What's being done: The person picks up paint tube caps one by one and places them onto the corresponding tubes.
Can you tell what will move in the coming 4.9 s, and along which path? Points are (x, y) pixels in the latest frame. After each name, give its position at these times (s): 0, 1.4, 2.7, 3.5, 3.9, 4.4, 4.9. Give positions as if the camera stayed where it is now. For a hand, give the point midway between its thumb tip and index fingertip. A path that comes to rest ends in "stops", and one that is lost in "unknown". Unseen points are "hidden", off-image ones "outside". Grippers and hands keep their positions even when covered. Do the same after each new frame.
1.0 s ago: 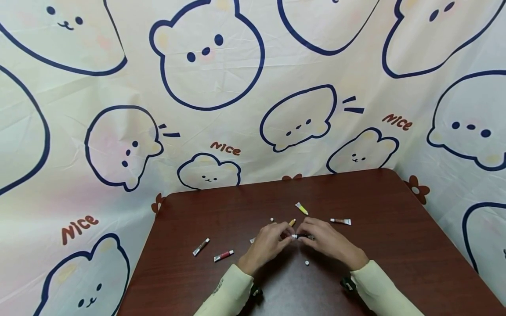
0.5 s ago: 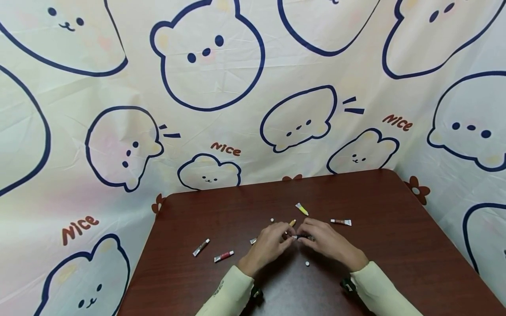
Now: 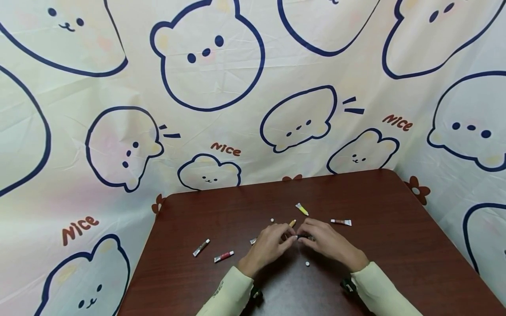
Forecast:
dark blue paint tube: (303, 237) (303, 238) (303, 237) (302, 239) (306, 238) (314, 242) (318, 246)
small white cap: (296, 237) (296, 238) (296, 237) (296, 239) (300, 239) (308, 243) (313, 246)
left hand: (291, 237) (291, 238) (290, 237) (289, 241) (281, 235) (275, 232) (269, 227)
right hand: (294, 240) (293, 240) (293, 240) (294, 241) (299, 243) (307, 245) (310, 248)

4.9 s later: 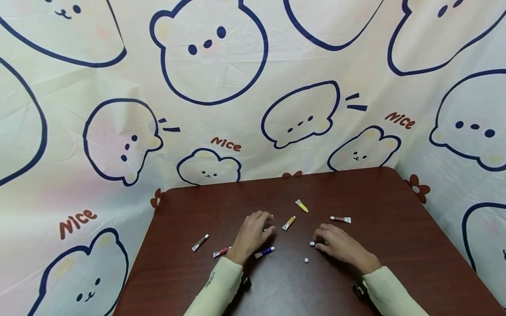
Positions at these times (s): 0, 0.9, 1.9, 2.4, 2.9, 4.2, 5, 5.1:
small white cap: (306, 260) (306, 260) (306, 259) (306, 257) (305, 253) (307, 236) (316, 224) (316, 224)
left hand: (268, 224) (267, 221) (274, 219) (282, 221) (286, 223) (285, 225) (284, 230) (284, 230)
right hand: (310, 245) (312, 246) (300, 259) (300, 259) (299, 254) (302, 241) (310, 226) (310, 226)

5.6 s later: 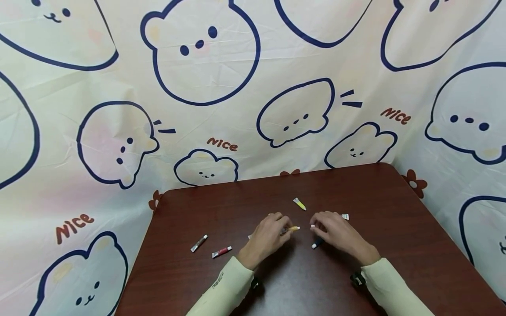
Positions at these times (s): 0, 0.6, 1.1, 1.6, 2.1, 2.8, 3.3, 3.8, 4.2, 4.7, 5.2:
right hand: (307, 228) (302, 232) (300, 232) (297, 232) (298, 231) stops

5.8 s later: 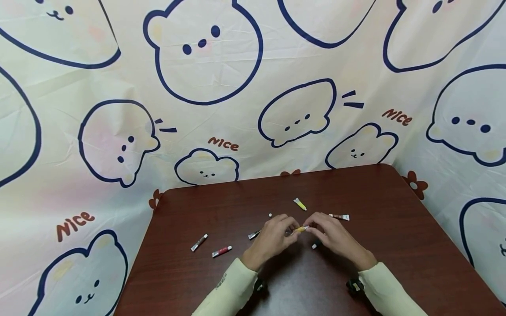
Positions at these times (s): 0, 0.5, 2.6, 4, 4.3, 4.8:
orange-yellow paint tube: (299, 230) (300, 230) (299, 228) (300, 235) (298, 242) (299, 256)
small white cap: (306, 228) hidden hidden (306, 234) (304, 241) (304, 256)
left hand: (293, 232) (294, 232) (294, 230) (293, 238) (290, 244) (290, 258)

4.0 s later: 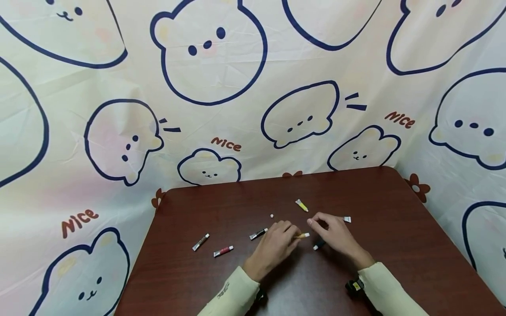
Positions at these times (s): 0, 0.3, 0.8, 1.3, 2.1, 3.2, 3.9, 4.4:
orange-yellow paint tube: (302, 236) (300, 243) (300, 257) (299, 267) stops
small white cap: (308, 234) (305, 242) (306, 257) (305, 267) stops
left hand: (295, 239) (291, 244) (291, 259) (293, 269) (285, 246) (270, 215) (269, 211) (268, 215)
right hand: (303, 224) (303, 218) (304, 209) (306, 201) (305, 197) (303, 199) (297, 202) (295, 208)

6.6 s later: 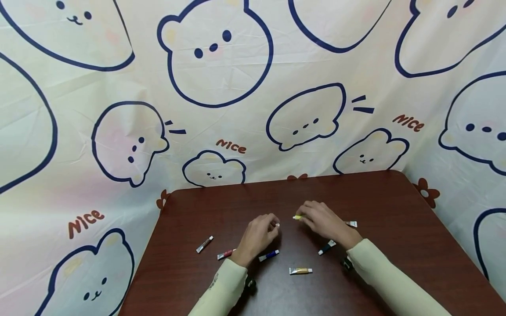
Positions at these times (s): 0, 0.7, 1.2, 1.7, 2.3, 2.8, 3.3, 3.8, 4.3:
lemon yellow paint tube: (299, 218) (298, 224) (297, 230) (295, 236) stops
small white cap: (277, 226) (282, 231) (284, 234) (287, 237) stops
left hand: (274, 226) (278, 232) (281, 235) (284, 238) stops
right hand: (294, 220) (293, 227) (293, 233) (291, 238) stops

